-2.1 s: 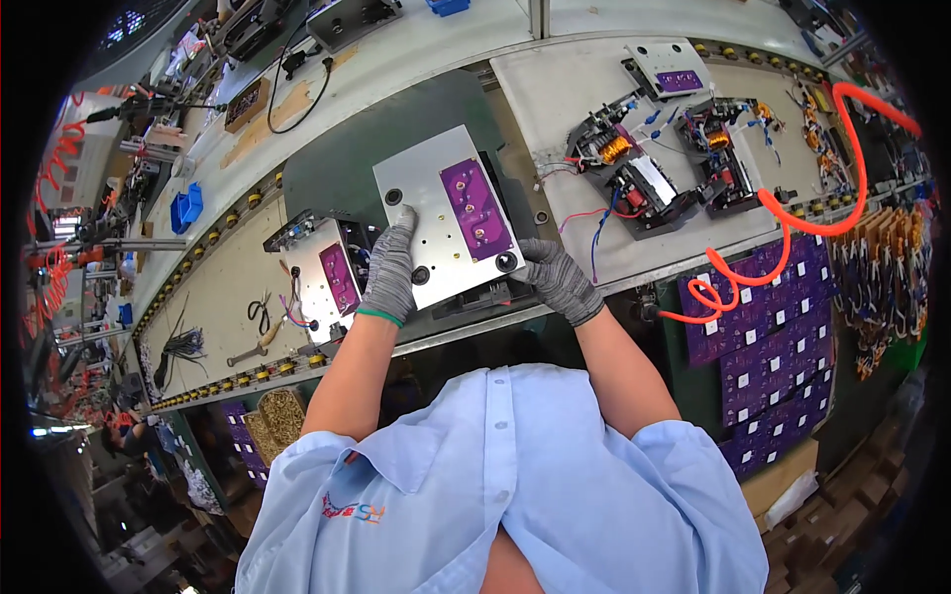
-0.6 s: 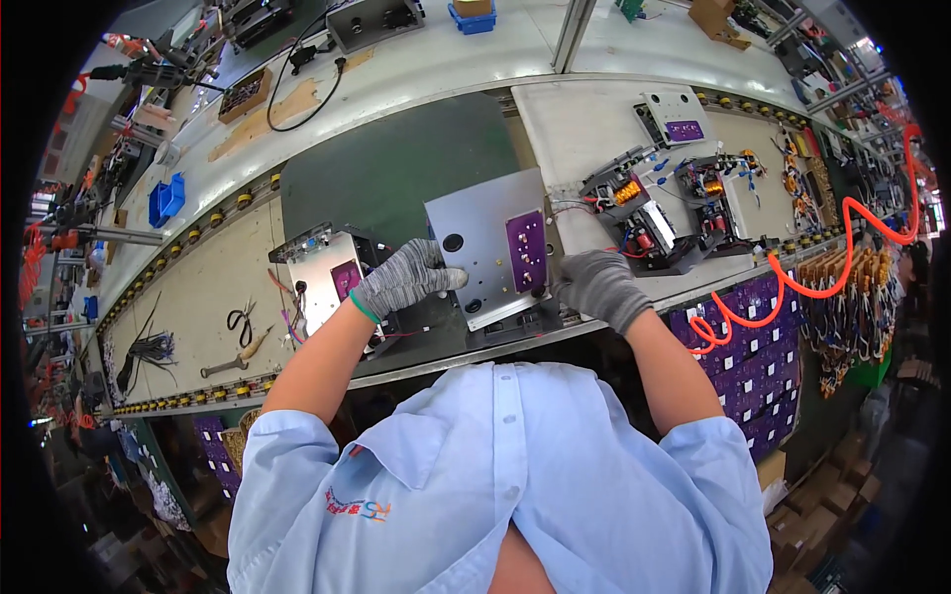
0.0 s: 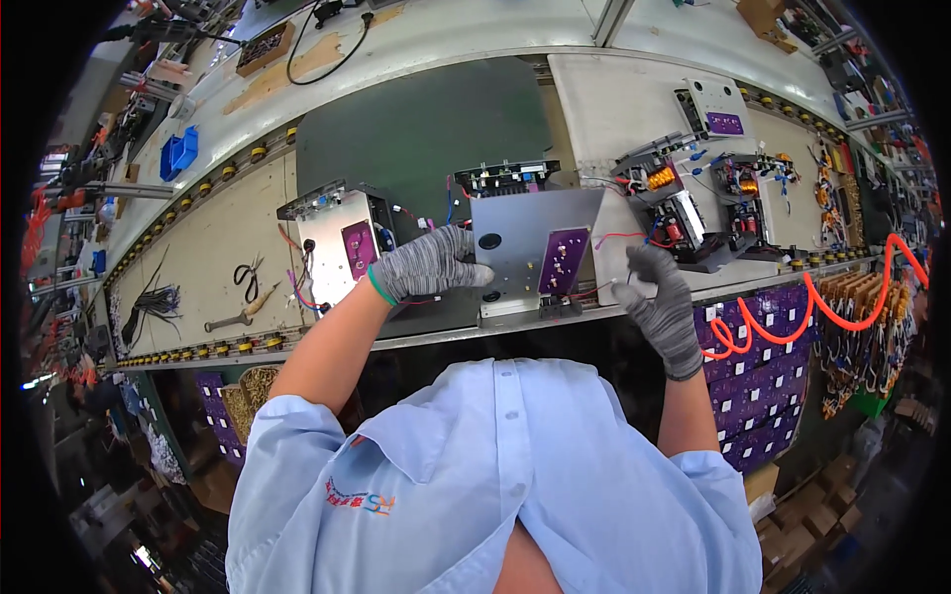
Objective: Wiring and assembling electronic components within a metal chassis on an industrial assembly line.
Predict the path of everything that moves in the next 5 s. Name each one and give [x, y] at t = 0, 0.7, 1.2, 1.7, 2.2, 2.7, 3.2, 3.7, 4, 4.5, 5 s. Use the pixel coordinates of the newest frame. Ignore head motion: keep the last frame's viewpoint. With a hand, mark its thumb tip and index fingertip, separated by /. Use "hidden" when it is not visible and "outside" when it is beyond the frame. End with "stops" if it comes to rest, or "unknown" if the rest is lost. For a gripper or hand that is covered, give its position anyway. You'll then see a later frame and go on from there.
silver metal plate with purple circuit board: [532, 249] [546, 254] [543, 252] [532, 241] [526, 253] [527, 253] [521, 246] [525, 230] [529, 231] [519, 255] [519, 255]
black chassis with electronic components: [517, 223] [517, 223] [517, 223] [526, 243] [521, 254] [524, 255] [520, 248] [524, 234] [530, 236] [525, 250] [525, 250]
red and blue wires with pink terminals: [449, 205] [449, 205] [458, 257] [450, 243] [450, 243] [450, 243] [450, 243] [450, 243] [450, 243] [456, 245] [459, 233]
left hand: [497, 278]/[496, 263] [465, 205]/[467, 190] [446, 254]/[442, 249] [529, 171]/[521, 149] [536, 162]/[520, 158] [542, 168]/[524, 165] [503, 165]/[488, 132] [476, 312]/[476, 307] [475, 266]/[486, 269] [476, 263]/[481, 252] [480, 244]/[492, 245]
right hand: [615, 293]/[628, 254] [604, 198]/[577, 206] [598, 193]/[579, 202] [564, 165]/[560, 186] [528, 189]/[539, 191] [519, 190]/[527, 187] [573, 224]/[576, 208] [540, 314]/[536, 304] [552, 322]/[548, 305] [485, 251]/[476, 232] [468, 226]/[480, 216]

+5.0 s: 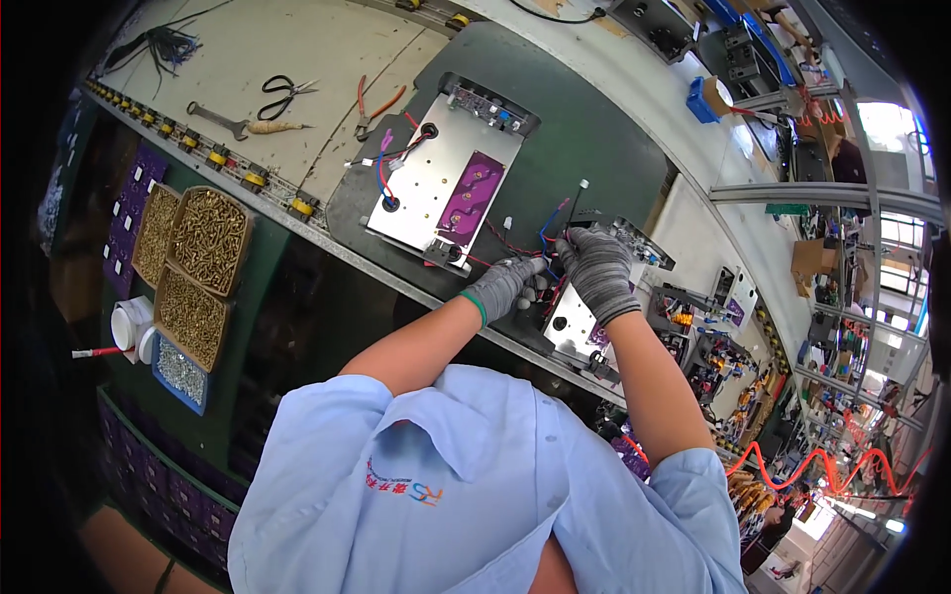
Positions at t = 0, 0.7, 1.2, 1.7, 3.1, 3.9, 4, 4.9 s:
red and blue wires with pink terminals: [551, 245] [526, 256] [551, 244] [549, 238] [537, 266] [531, 266] [531, 263] [520, 250]
left hand: [539, 261]/[543, 269] [525, 273]/[530, 274] [553, 267]/[549, 275] [555, 274]/[553, 264] [497, 269]/[501, 287] [532, 286]/[542, 287] [525, 290]/[533, 291] [504, 268]/[510, 282]
right hand: [560, 245]/[570, 245] [564, 243]/[573, 250] [559, 276]/[565, 253] [552, 286]/[560, 264] [559, 267]/[567, 260] [540, 277]/[541, 257] [542, 287]/[543, 267] [545, 279]/[536, 266]

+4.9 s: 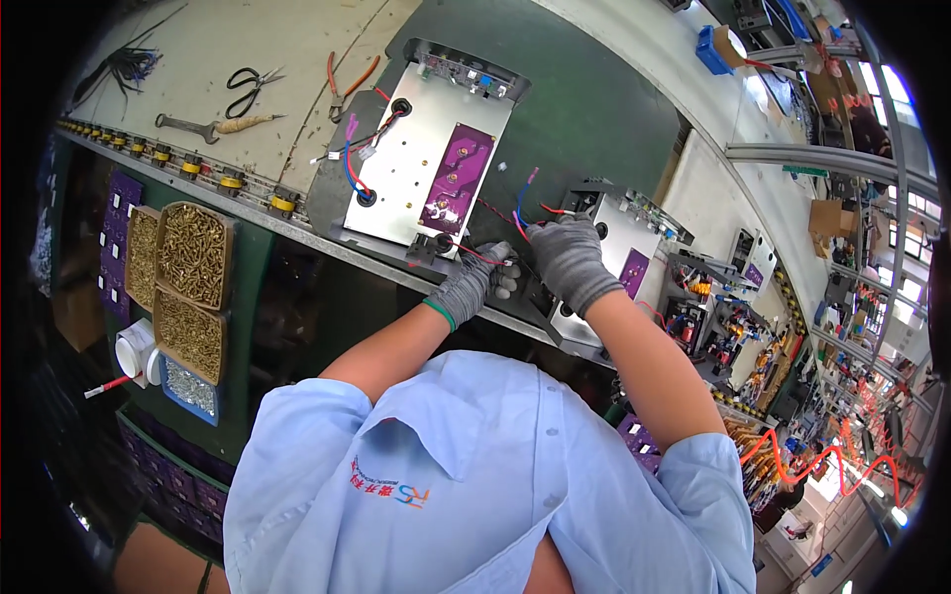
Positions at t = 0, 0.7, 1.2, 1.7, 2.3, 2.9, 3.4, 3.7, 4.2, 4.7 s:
red and blue wires with pink terminals: [522, 224] [562, 225] [544, 250] [547, 251] [542, 250] [554, 252] [568, 263] [547, 237] [568, 251] [567, 248]
left hand: [507, 243]/[514, 257] [550, 228]/[556, 232] [529, 246]/[533, 254] [535, 243]/[537, 250] [532, 244]/[536, 250] [551, 277]/[555, 264] [567, 281]/[562, 269] [551, 262]/[550, 263] [506, 265]/[514, 247] [472, 288]/[477, 281]
right hand: [551, 255]/[541, 239] [575, 232]/[584, 225] [571, 230]/[580, 223] [569, 232]/[577, 223] [570, 230]/[579, 224] [569, 233]/[577, 224] [560, 231]/[571, 220] [558, 243]/[560, 225] [608, 218]/[605, 213] [610, 226]/[607, 223]

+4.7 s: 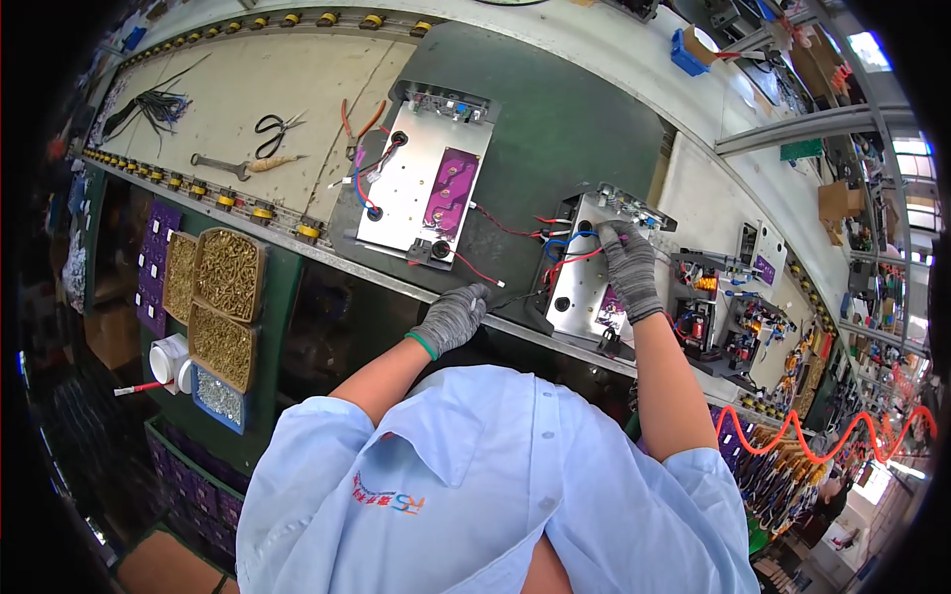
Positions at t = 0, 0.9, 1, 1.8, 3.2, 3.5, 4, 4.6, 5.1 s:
red and blue wires with pink terminals: [566, 257] [563, 259] [562, 259] [543, 251] [533, 240] [537, 255] [531, 252] [546, 240] [547, 243]
left hand: [480, 301]/[486, 295] [493, 300]/[497, 298] [496, 296]/[502, 294] [519, 214]/[526, 222] [539, 235]/[550, 246] [545, 237]/[549, 235] [520, 234]/[530, 241] [546, 264]/[544, 266] [540, 262]/[540, 278]
right hand: [601, 229]/[600, 228] [594, 233]/[592, 230] [593, 234]/[592, 230] [561, 312]/[560, 289] [578, 263]/[577, 252] [520, 219]/[530, 212] [552, 186]/[565, 185] [568, 252]/[569, 239] [557, 268]/[559, 259]

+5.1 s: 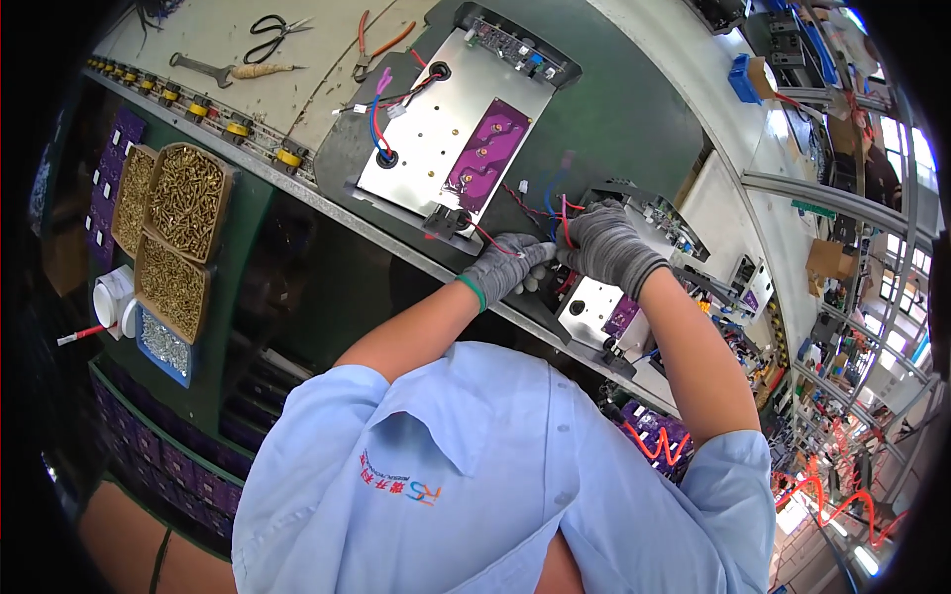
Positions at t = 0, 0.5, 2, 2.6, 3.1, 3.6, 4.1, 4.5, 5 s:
red and blue wires with pink terminals: [562, 227] [563, 224] [525, 296] [569, 275] [542, 261] [553, 259] stops
left hand: [552, 246]/[546, 262] [553, 251]/[551, 258] [517, 270]/[526, 290] [561, 290]/[560, 275] [530, 284]/[531, 271] [546, 300]/[547, 292] [549, 305]/[552, 303] stops
right hand: [570, 259]/[573, 249] [579, 235]/[573, 222] [586, 226]/[594, 224] [581, 282]/[583, 274] [591, 309]/[600, 294] [574, 334]/[596, 291] [571, 337]/[594, 295] [573, 335]/[595, 289] [574, 335]/[593, 299]

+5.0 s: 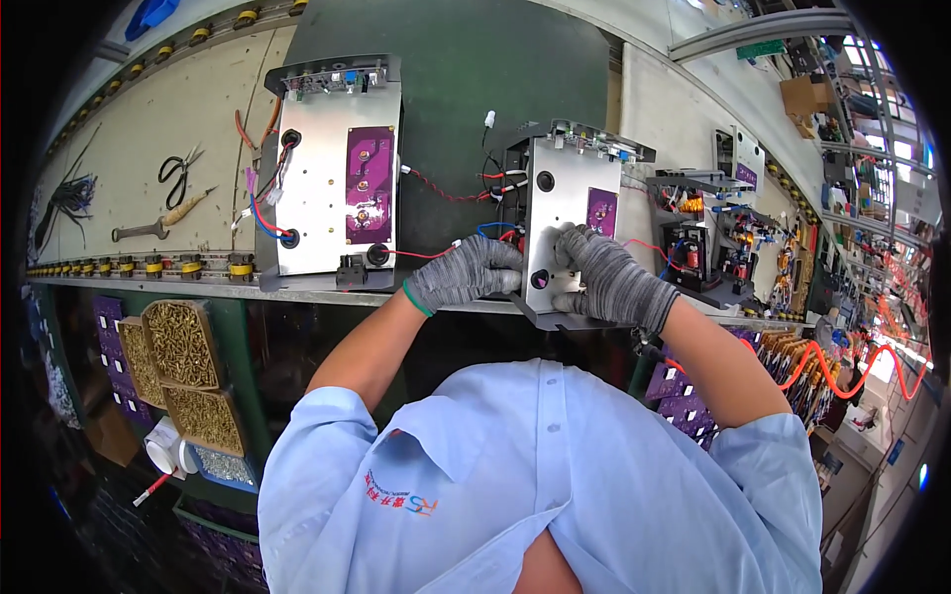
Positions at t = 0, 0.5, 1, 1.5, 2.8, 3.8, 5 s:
red and blue wires with pink terminals: [507, 235] [513, 238] [506, 238] [506, 238] [509, 241] [534, 272] [573, 294]
left hand: [522, 284]/[526, 279] [530, 285]/[533, 279] [520, 281]/[526, 276] [519, 292]/[527, 283] [528, 293]/[533, 282] [529, 240]/[484, 231] [484, 165]/[495, 172]
right hand: [561, 301]/[565, 256] [565, 303]/[566, 257] [565, 300]/[568, 260] [564, 301]/[562, 255] [564, 303]/[562, 257] [554, 279]/[562, 276] [554, 254]/[565, 216]

